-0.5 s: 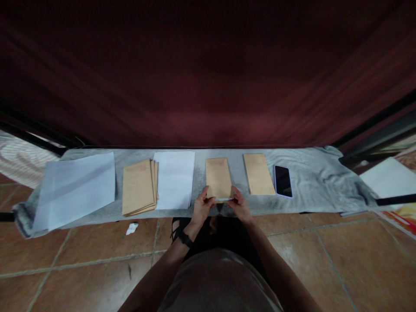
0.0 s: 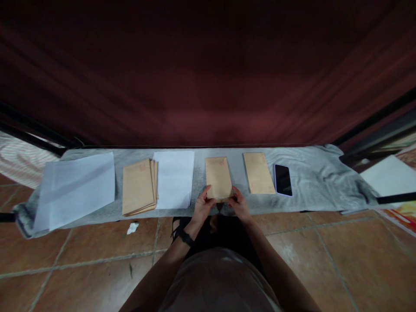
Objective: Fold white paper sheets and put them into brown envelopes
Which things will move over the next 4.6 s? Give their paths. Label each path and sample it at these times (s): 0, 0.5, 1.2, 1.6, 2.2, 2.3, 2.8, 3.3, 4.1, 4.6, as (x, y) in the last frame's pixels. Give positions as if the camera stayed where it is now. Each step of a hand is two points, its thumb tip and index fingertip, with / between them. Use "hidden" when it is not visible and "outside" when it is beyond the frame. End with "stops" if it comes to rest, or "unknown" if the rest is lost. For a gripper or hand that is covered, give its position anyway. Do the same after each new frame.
left hand: (217, 199)/(212, 187) (210, 199)/(210, 189) (226, 168)/(226, 158) (224, 177)/(228, 168) (222, 203)/(228, 190) (222, 209)/(227, 195) (221, 215)/(227, 199) (221, 217)/(226, 201) stops
right hand: (228, 198)/(230, 187) (228, 197)/(226, 186) (223, 200)/(220, 189) (223, 201)/(219, 191) (230, 194)/(224, 187) (228, 191)/(222, 183) (221, 173)/(219, 163) (221, 195)/(215, 185) (210, 181)/(205, 172) (217, 195)/(211, 189)

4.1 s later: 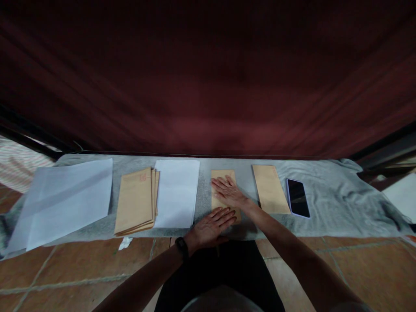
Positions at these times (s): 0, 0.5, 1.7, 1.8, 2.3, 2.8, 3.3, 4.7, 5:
left hand: (229, 240)/(237, 221) (229, 238)/(234, 222) (218, 222)/(223, 216) (217, 224)/(224, 218) (225, 233)/(226, 216) (231, 235)/(226, 215) (247, 202)/(242, 187) (230, 234)/(231, 216) (219, 231)/(218, 215)
right hand: (217, 195)/(211, 185) (225, 213)/(218, 205) (238, 220)/(233, 214) (229, 228)/(224, 216) (235, 234)/(233, 217) (238, 232)/(236, 216) (238, 231)/(234, 217) (234, 234)/(231, 218) (235, 233)/(232, 218)

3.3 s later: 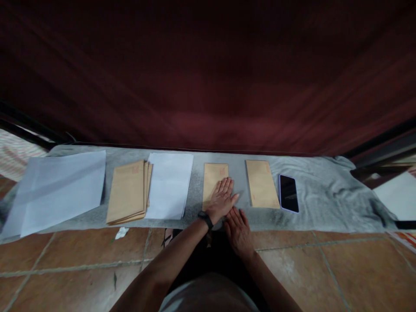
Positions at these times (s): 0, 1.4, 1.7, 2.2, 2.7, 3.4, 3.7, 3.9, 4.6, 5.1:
brown envelope: (216, 186) (216, 188) (216, 189) (217, 187) (224, 184) (217, 186) stops
left hand: (237, 196)/(233, 182) (218, 226)/(221, 209) (208, 223)/(209, 208) (208, 207)/(204, 194) (217, 202)/(215, 196) (209, 206)/(207, 197) (216, 203)/(215, 192) (227, 197)/(226, 185) (227, 177)/(228, 168) (227, 195)/(230, 185)
right hand: (227, 223)/(223, 211) (223, 227)/(220, 211) (224, 226)/(222, 211) (220, 221)/(220, 208) (225, 206)/(218, 206) (225, 221)/(222, 209) (221, 226)/(218, 211) stops

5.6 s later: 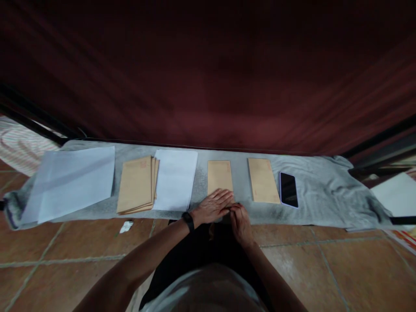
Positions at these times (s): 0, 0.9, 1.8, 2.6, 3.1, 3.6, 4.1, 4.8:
left hand: (229, 212)/(235, 199) (227, 230)/(231, 208) (227, 228)/(230, 208) (211, 225)/(212, 208) (207, 209)/(215, 202) (212, 206)/(217, 203) (215, 207)/(219, 200) (215, 211)/(224, 202)
right hand: (233, 215)/(228, 211) (224, 188)/(223, 176) (227, 197)/(226, 184) (235, 220)/(231, 206) (235, 213)/(230, 204) (235, 202)/(233, 198) (233, 201)/(232, 199) (227, 210)/(224, 199)

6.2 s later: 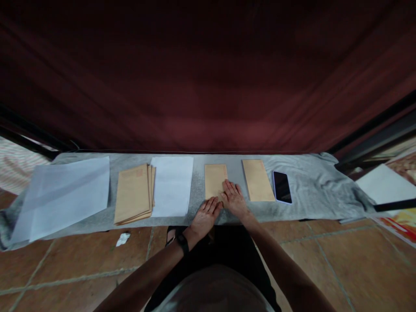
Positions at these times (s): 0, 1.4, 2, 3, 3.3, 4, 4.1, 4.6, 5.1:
brown envelope: (216, 184) (226, 172) (219, 184) (216, 182) stops
left hand: (213, 213)/(222, 205) (211, 197)/(204, 187) (225, 203)/(213, 190) (214, 204)/(215, 194) (229, 222)/(225, 204) (223, 223)/(218, 205) (222, 222)/(219, 204) (218, 221)/(215, 205) (223, 191)/(223, 181)
right hand: (223, 195)/(223, 184) (240, 192)/(236, 187) (227, 201)/(223, 207) (224, 216)/(221, 204) (225, 219)/(220, 206) (229, 215)/(227, 202) stops

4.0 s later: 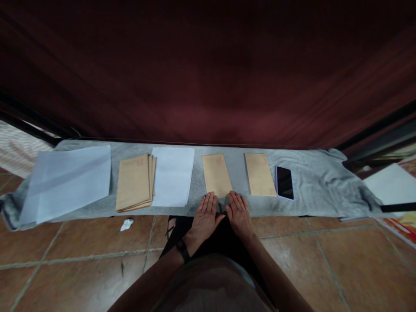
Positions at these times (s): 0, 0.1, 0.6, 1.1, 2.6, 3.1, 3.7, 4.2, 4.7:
brown envelope: (217, 175) (216, 175) (216, 176) (217, 174) (217, 175) (226, 171) (261, 174) stops
left hand: (222, 215)/(218, 197) (220, 214)/(219, 197) (216, 213)/(215, 197) (223, 184)/(224, 174) (213, 193)/(205, 177) (225, 190)/(227, 183) (215, 201)/(220, 196) (191, 198)/(180, 187) (173, 212)/(182, 200)
right hand: (228, 208)/(227, 195) (223, 208)/(222, 195) (224, 208)/(224, 195) (225, 207)/(224, 195) (237, 200)/(238, 187) (238, 195)/(234, 188) (267, 190)/(269, 197) (259, 196)/(257, 201) (250, 201)/(247, 199)

